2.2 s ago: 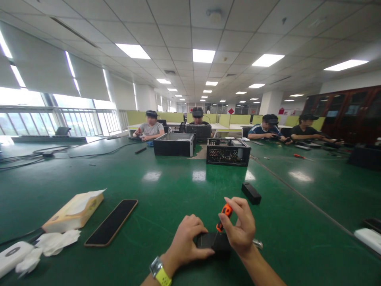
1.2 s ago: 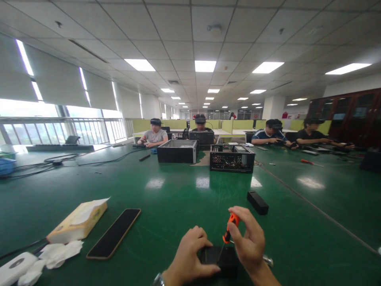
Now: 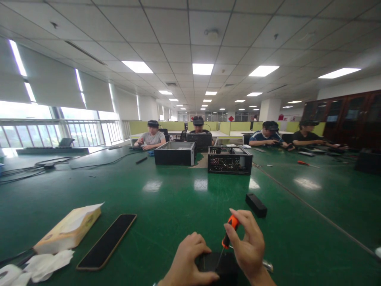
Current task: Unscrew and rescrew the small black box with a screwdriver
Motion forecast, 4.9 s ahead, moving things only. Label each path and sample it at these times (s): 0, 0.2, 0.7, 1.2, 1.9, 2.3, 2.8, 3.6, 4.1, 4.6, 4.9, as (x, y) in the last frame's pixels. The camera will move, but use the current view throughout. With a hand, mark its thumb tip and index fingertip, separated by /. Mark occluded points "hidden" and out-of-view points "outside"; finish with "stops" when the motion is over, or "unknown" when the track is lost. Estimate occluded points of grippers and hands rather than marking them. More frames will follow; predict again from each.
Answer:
small black box: (217, 266) (216, 266) (217, 264) (216, 264) (216, 265) (217, 265) (217, 263) (216, 260) (216, 264) (218, 265) (246, 217)
orange and black screwdriver: (227, 238) (227, 239) (226, 238) (247, 223) (237, 229) stops
clear-handled tester screwdriver: (266, 265) (266, 265) (266, 265) (266, 265) (240, 249) (241, 274) (243, 265) (236, 265) (240, 255) (255, 264) (255, 264)
left hand: (223, 284)/(211, 258) (223, 285)/(211, 258) outside/(212, 258) (223, 282)/(212, 257) (221, 282)/(213, 257) (221, 280)/(213, 257) (222, 270)/(212, 256) (220, 277)/(209, 254) (222, 281)/(214, 257) (224, 284)/(216, 255) (211, 252)/(205, 231)
right hand: (230, 224)/(230, 213) (234, 225)/(230, 213) (229, 224)/(229, 212) (254, 216)/(257, 217) (248, 255)/(248, 259) (250, 281)/(247, 279) (250, 269)/(251, 269) (236, 275)/(247, 271) (244, 256)/(243, 252) (228, 283)/(220, 260) (252, 227)/(254, 219)

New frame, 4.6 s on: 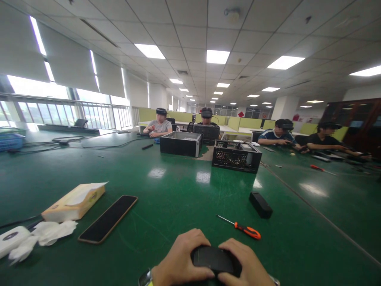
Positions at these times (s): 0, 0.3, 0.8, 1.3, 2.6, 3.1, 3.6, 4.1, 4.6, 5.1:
small black box: (214, 261) (249, 216) (300, 221) stops
left hand: (219, 282)/(213, 250) (208, 246)/(204, 224) (203, 241)/(204, 233) (204, 242)/(205, 237) (205, 243)/(206, 241) (204, 244)/(206, 240) (204, 244)/(206, 241) stops
right hand: (223, 280)/(216, 255) (255, 228)/(257, 219) (299, 219)/(314, 224) (302, 218)/(311, 222) (302, 217)/(312, 221) (302, 218)/(313, 221) (299, 218)/(311, 222) (300, 219)/(311, 223) (289, 208)/(298, 210) (261, 208)/(268, 207)

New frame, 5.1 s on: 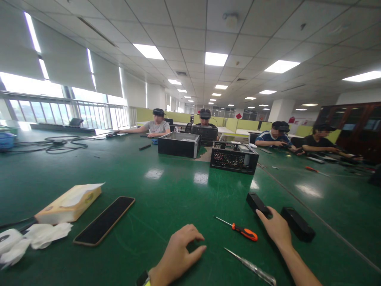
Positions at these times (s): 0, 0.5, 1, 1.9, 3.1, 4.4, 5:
small black box: (259, 206) (232, 217) (212, 252) (208, 255) (206, 255) (209, 257) (209, 257)
orange and black screwdriver: (238, 229) (238, 229) (238, 229) (238, 229) (238, 233) (245, 231) (225, 226)
clear-handled tester screwdriver: (251, 266) (251, 266) (251, 267) (251, 270) (242, 257) stops
left hand: (203, 247)/(204, 244) (202, 243)/(204, 228) (211, 265)/(207, 244) (211, 267)/(206, 247) (209, 264)/(205, 248) (211, 270)/(207, 248) (211, 272)/(206, 249)
right hand: (258, 209)/(265, 208) (240, 224)/(238, 213) (223, 263)/(217, 246) (248, 265)/(243, 254) (243, 240)/(241, 234) (253, 221)/(253, 224) (222, 216)/(233, 220)

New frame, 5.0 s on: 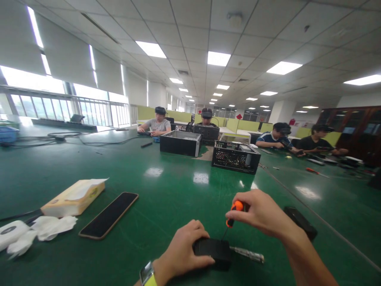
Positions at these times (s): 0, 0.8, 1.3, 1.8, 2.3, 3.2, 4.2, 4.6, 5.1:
orange and black screwdriver: (231, 219) (233, 220) (226, 228) (226, 227) (225, 227) (225, 227) (225, 228) (223, 228) (223, 231)
left hand: (214, 265)/(210, 244) (208, 261)/(208, 243) stops
right hand: (227, 211)/(238, 215) (234, 210)/(231, 206) (223, 210)/(229, 218) (226, 209)/(231, 217) (225, 210)/(229, 217) (231, 219)/(228, 216) (229, 217)/(227, 213) (228, 216)/(226, 212) (231, 225)/(223, 216)

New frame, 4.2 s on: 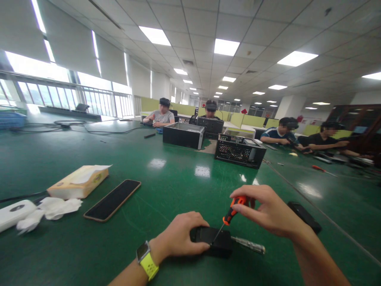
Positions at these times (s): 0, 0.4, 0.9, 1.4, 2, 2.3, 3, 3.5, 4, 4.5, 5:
orange and black screwdriver: (229, 218) (227, 218) (229, 221) (234, 227) (232, 214) (230, 217) stops
clear-handled tester screwdriver: (246, 243) (246, 243) (246, 243) (246, 243) (246, 243) (246, 243) (245, 251) (249, 250) (250, 256) (246, 245) (240, 238)
left hand: (209, 249)/(211, 232) (210, 250)/(211, 233) (209, 249)/(211, 232) (210, 249)/(211, 233) (209, 250)/(211, 232) (209, 248)/(211, 231) (209, 242)/(211, 228) (209, 240)/(211, 228) (209, 241)/(210, 230) (209, 242)/(209, 231) (209, 248)/(210, 231)
right hand: (233, 207)/(231, 203) (232, 206)/(230, 203) (235, 215)/(227, 206) (233, 219)/(230, 210) (242, 211)/(240, 211) (240, 220)/(243, 222) (258, 262)/(257, 263) (264, 261)/(268, 263) (264, 263)/(267, 266) (255, 252)/(259, 255) (244, 236)/(239, 242)

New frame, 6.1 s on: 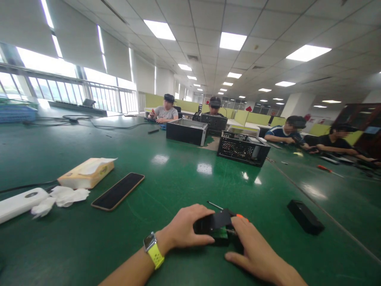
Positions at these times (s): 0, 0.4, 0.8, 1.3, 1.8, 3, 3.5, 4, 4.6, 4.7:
small black box: (305, 217) (305, 217) (305, 217) (305, 217) (305, 217) (305, 217) (305, 217) (307, 215) (226, 230) (222, 233)
small black box: (214, 227) (217, 235) (214, 231) (214, 230) (215, 231) (285, 200) (281, 202) (279, 196) stops
clear-handled tester screwdriver: (242, 233) (242, 233) (242, 233) hidden hidden (250, 243) (250, 243) (250, 243) hidden hidden
left hand: (214, 245)/(216, 217) (209, 237)/(218, 223) (209, 232)/(216, 223) (211, 243)/(214, 222) (209, 243)/(213, 219) (205, 217)/(205, 202) (204, 219)/(207, 210) (205, 222)/(207, 216) (211, 241)/(211, 210) (211, 246)/(211, 221)
right hand: (230, 254)/(227, 224) (233, 244)/(228, 238) (249, 240)/(244, 237) (222, 240)/(217, 221) (222, 237)/(219, 218) (279, 198)/(290, 201) (279, 201)/(281, 210) (299, 208)/(312, 210) (224, 238)/(221, 218) (223, 243)/(221, 224)

